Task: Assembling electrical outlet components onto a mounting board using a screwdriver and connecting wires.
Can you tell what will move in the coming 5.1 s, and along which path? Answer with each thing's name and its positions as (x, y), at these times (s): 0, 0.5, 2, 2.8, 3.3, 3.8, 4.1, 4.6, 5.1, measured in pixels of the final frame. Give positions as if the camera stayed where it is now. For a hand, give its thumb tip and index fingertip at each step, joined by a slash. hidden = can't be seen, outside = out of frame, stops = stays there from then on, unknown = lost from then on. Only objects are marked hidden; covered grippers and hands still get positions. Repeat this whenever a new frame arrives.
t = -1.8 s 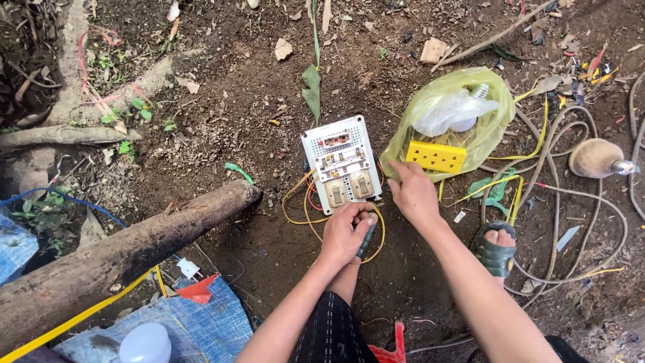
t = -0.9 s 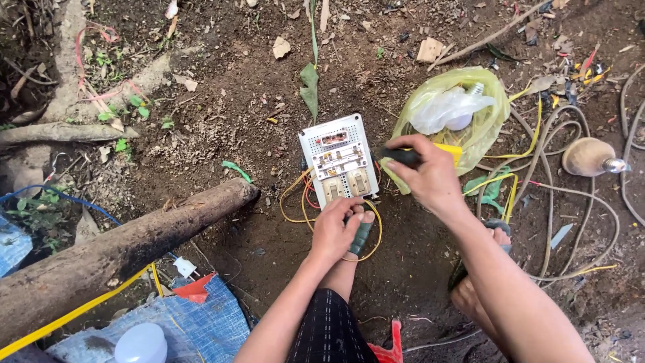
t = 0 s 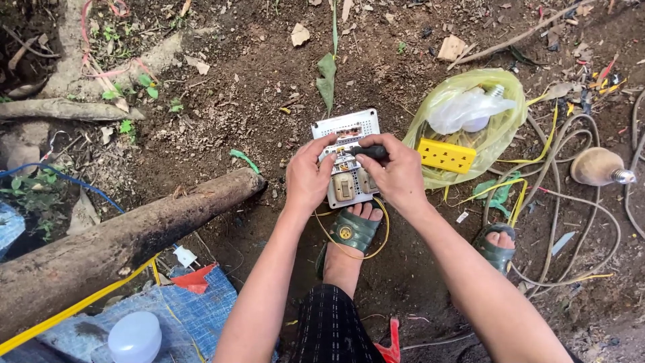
black-handled screwdriver: (365, 151) (356, 163) (352, 159) (357, 159) (355, 159) stops
left hand: (331, 158)/(334, 138) (350, 168)/(359, 152) (356, 166)/(359, 152) (358, 167)/(361, 150) (363, 165)/(357, 153) (354, 168)/(362, 145) (361, 169)/(359, 156) (355, 167)/(361, 160) (353, 168)/(352, 157)
right hand: (360, 159)/(361, 143) (349, 166)/(347, 155) (345, 167)/(342, 153) (352, 170)/(351, 153) (352, 170)/(355, 152) (355, 168)/(354, 154) (353, 168)/(357, 153) (355, 167)/(352, 153) (356, 176)/(357, 156)

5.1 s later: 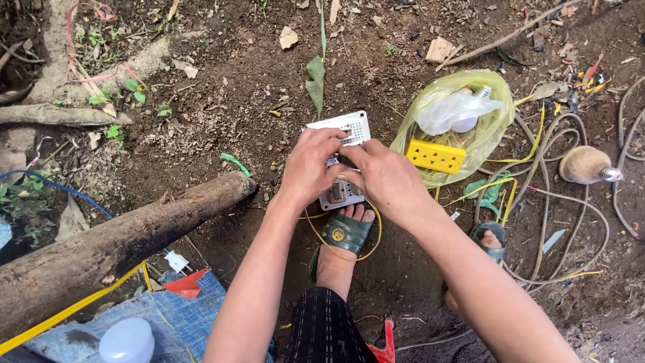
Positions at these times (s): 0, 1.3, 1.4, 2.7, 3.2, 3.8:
black-handled screwdriver: (345, 160) (376, 158) (385, 163) (455, 173) (472, 180) (475, 160)
left hand: (345, 166)/(343, 155) (314, 229)/(315, 217) (316, 206)/(318, 196) (405, 151)/(402, 148) (350, 206)/(349, 200) (316, 259)/(337, 252)
right hand: (346, 174)/(347, 154) (385, 163)/(378, 144) (390, 167)/(392, 144) (482, 173)/(490, 163) (500, 175)/(507, 165) (468, 167)/(472, 148)

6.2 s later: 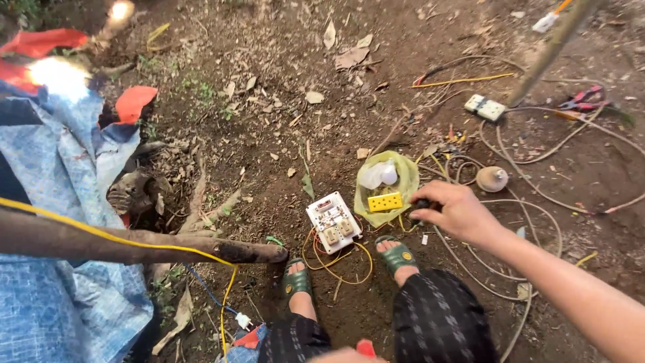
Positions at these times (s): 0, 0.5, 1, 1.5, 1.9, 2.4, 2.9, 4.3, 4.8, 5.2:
black-handled screwdriver: (422, 204) (402, 219) (395, 192) (379, 185) (372, 185) (378, 183) (371, 186) (376, 179) stops
white electrical mounting board with wires: (334, 222) (334, 222) (353, 177) (342, 168) (338, 166) (340, 165) (335, 165) (331, 157) stops
left hand: outside/(371, 356) (354, 259)/(352, 242) (342, 226)/(341, 209) (342, 214)/(342, 198) (332, 214)/(333, 200) (329, 211)/(330, 196) (331, 208)/(334, 191) (384, 189)/(379, 177) (378, 187)/(377, 177) (376, 192)/(374, 180)
right hand: (414, 216)/(411, 203) (398, 226)/(397, 214) (390, 200)/(391, 188) (383, 192)/(388, 182) (382, 191)/(386, 190) (381, 181)/(392, 173) (382, 189)/(386, 191) (380, 185)/(401, 183) (380, 187)/(402, 187) (379, 185)/(390, 180)

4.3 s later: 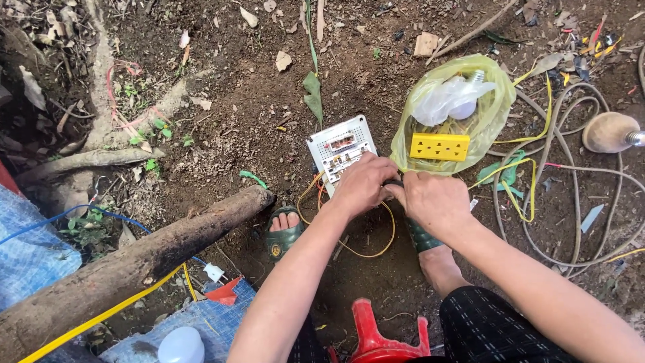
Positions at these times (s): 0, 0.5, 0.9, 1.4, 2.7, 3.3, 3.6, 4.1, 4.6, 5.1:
black-handled screwdriver: (392, 183) (394, 183) (392, 186) (390, 189) (389, 185) (388, 187) (389, 185) (377, 166) (386, 166) (390, 166)
white electrical mounting board with wires: (346, 159) (345, 158) (346, 160) (346, 160) (345, 161) (349, 162) (347, 159) (337, 142) stops
left hand: (399, 192)/(395, 179) (393, 190)/(392, 179) (391, 195)/(389, 182) (389, 197)/(390, 185) (353, 195)/(361, 178) (354, 194)/(356, 180) (352, 192)/(356, 175) (357, 177)/(360, 154) (383, 171)/(388, 157) (386, 171)/(382, 161)
right hand: (395, 188)/(417, 187) (396, 191)/(418, 191) (395, 189)/(407, 183) (394, 192)/(407, 190) (397, 198)/(406, 186) (395, 200)/(397, 186) (397, 197)/(398, 183) (383, 174)/(389, 168) (385, 171)/(407, 169) (389, 172)/(412, 170)

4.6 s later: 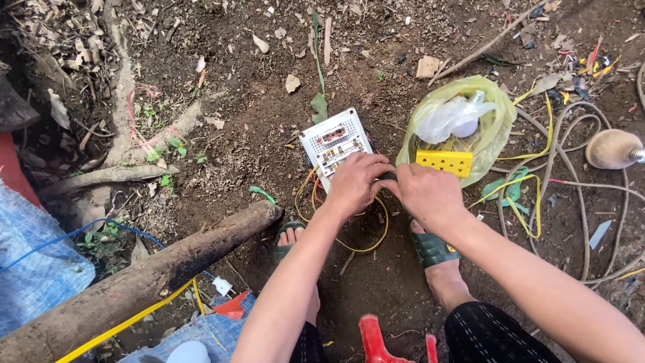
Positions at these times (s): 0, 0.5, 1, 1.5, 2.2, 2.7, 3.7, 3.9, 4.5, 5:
right hand: (387, 182)/(408, 179) (390, 182)/(413, 181) (389, 183)/(411, 189) (398, 183)/(402, 177) (391, 183)/(401, 177) (394, 182)/(406, 181) (401, 184)/(418, 177) (394, 189)/(421, 186) (397, 192)/(413, 189) (397, 187)/(412, 186)

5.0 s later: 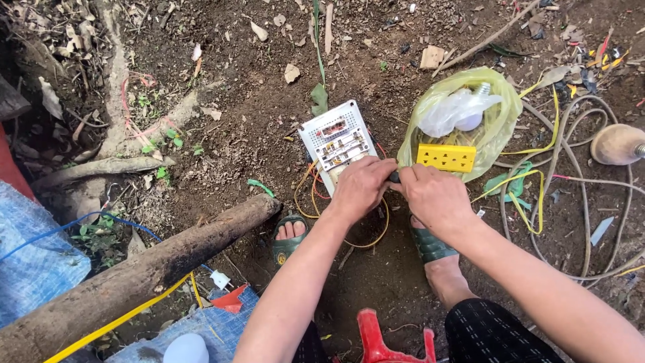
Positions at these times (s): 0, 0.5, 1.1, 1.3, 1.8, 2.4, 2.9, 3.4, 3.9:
black-handled screwdriver: (394, 177) (391, 185) (387, 180) (387, 179) (382, 188) (373, 193) (382, 183) (376, 189) hidden
left hand: (394, 181)/(396, 167) (398, 187)/(392, 174) (394, 185)/(381, 172) (390, 185)/(388, 170) (379, 189)/(387, 176) (376, 178)/(375, 179) (380, 184)/(384, 176) (373, 191)/(382, 178) (370, 191)/(381, 178)
right hand: (399, 184)/(414, 182) (399, 184)/(406, 183) (385, 187)/(408, 188) (389, 182)/(407, 185) (387, 190)/(399, 189) (386, 193)/(386, 186) (378, 192)/(400, 190) (374, 199)/(392, 191) (379, 201)/(381, 194)

